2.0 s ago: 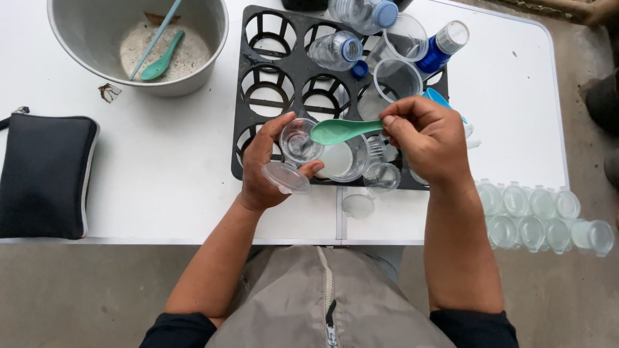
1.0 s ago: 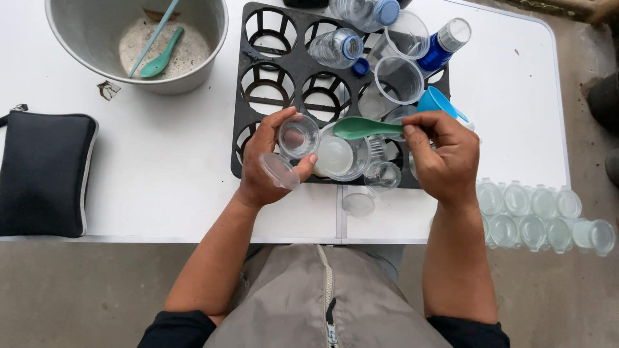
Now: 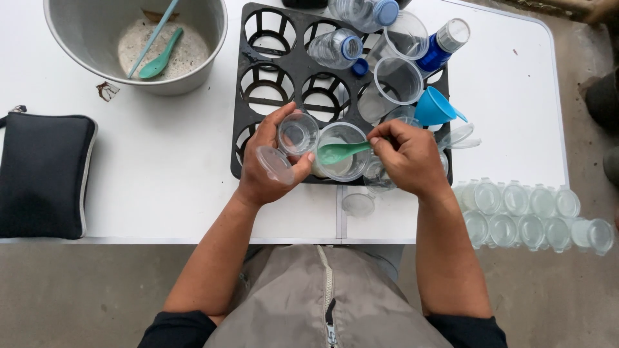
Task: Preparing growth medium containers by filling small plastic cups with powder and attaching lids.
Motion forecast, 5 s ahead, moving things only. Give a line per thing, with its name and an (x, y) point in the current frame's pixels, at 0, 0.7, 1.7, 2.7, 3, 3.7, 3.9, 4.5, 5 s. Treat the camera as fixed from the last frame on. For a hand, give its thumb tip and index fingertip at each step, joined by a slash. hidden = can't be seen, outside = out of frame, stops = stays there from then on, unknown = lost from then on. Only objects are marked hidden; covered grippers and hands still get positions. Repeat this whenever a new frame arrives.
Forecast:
green plastic spoon: (342, 151) (352, 130) (360, 133) (343, 151) (355, 145) (326, 130) (325, 130) (326, 130) (352, 142)
right hand: (377, 139)/(370, 139) (395, 124)/(389, 120) (404, 128)/(398, 125) (376, 140)/(369, 138) (391, 133)/(386, 131) (367, 124)/(361, 122) (363, 129)/(356, 126) (365, 130)/(358, 129) (391, 135)/(384, 134)

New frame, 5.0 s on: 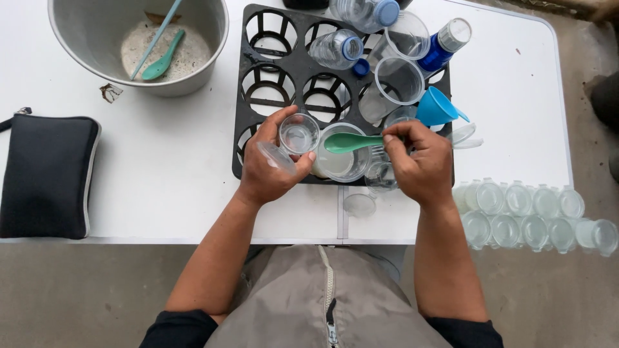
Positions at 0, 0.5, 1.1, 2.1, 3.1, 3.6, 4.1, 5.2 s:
green plastic spoon: (353, 142) (343, 148) (357, 136) (324, 131) (344, 147) (350, 146) (346, 129) (345, 133)
right hand: (391, 135)/(385, 134) (376, 137)/(368, 138) (399, 128)/(394, 124) (360, 134)/(354, 132) (373, 136)/(366, 137) (386, 134)/(381, 132) (388, 120)/(384, 117) (387, 132)/(382, 130)

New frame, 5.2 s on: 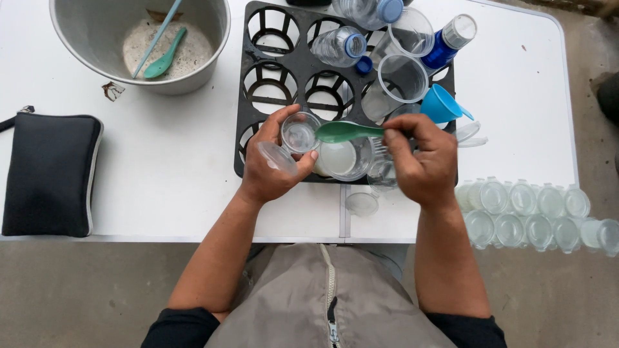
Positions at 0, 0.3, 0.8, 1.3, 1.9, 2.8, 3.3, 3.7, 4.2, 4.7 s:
green plastic spoon: (348, 130) (363, 137) (348, 144) (347, 147) (349, 129) (327, 131) (366, 139) (350, 141) (344, 148) (356, 141)
right hand: (391, 129)/(386, 128) (402, 132)/(395, 131) (382, 133)/(374, 135) (382, 134)/(374, 134) (392, 122)/(387, 118) (365, 137)/(360, 135) (408, 134)/(405, 130) (388, 133)/(384, 132) (374, 135)/(369, 133) (396, 131)/(392, 128)

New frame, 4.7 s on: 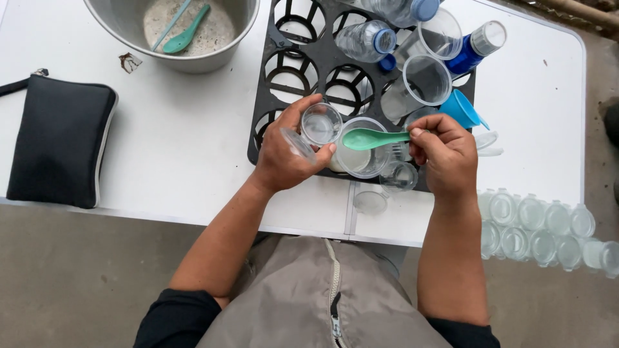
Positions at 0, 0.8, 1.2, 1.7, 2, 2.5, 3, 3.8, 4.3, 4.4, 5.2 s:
green plastic spoon: (373, 138) (346, 123) (343, 124) (378, 136) (367, 141) (363, 144) (374, 135) (343, 125) (362, 123) (365, 123) (365, 143)
right hand: (416, 132)/(412, 128) (389, 121)/(383, 120) (384, 129)/(378, 127) (423, 134)/(419, 133) (404, 136)/(397, 135) (397, 137)/(390, 136) (419, 130)/(414, 125) (380, 134)/(375, 132) (410, 130)/(409, 129) (413, 130)/(412, 129) (400, 140)/(393, 139)

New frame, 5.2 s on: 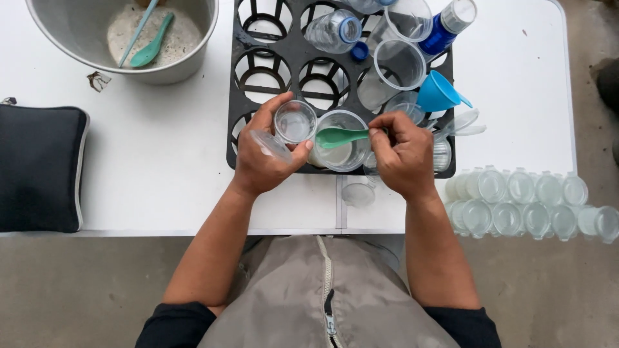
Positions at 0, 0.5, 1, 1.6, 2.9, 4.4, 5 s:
green plastic spoon: (342, 136) (350, 133) (327, 116) (333, 118) (376, 217) (365, 219) (361, 217)
small clear plastic cup with hinged lid: (295, 124) (295, 124) (294, 124) (292, 123) (356, 221) (347, 215) (344, 211)
left hand: (309, 144)/(290, 96) (309, 145)/(291, 96) (310, 144)/(290, 95) (310, 142)/(284, 92) (362, 241)/(362, 193) (354, 234)/(354, 188) (351, 231)/(351, 186)
right hand: (377, 129)/(370, 129) (389, 125)/(385, 121) (364, 115)/(359, 113) (374, 130)/(373, 121) (392, 232)/(394, 240) (378, 229)/(373, 226) (373, 229)/(369, 226)

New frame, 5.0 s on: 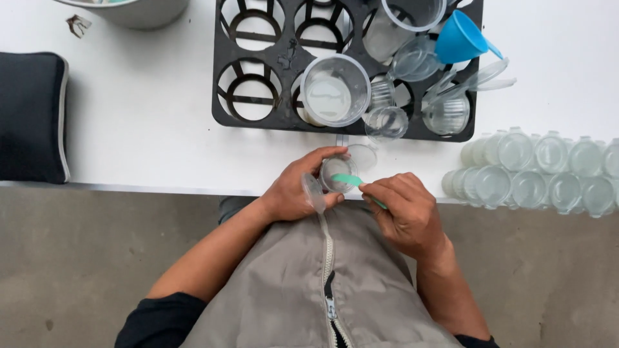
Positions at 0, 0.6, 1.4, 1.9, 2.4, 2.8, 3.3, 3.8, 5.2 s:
green plastic spoon: (354, 181) (356, 174) (355, 171) (353, 169) (346, 181) (353, 174) (362, 176) (430, 171) (396, 157)
small clear plastic cup with hinged lid: (338, 174) (337, 174) (339, 175) (339, 173) (337, 174) (337, 174) (337, 174) (337, 174) (355, 184)
left hand: (344, 196)/(346, 147) (343, 196)/(346, 146) (342, 197)/(347, 147) (341, 196)/(347, 147) (341, 195)/(344, 147) (340, 196)/(344, 146) (341, 195)/(345, 144) (340, 196)/(343, 146) (356, 214)/(363, 155)
right hand: (367, 194)/(361, 191) (366, 187)/(362, 184) (363, 184)/(360, 180) (362, 180)/(358, 177) (358, 193)/(352, 189) (365, 188)/(360, 183) (377, 191)/(371, 185) (442, 184)/(448, 184) (371, 180)/(370, 169)

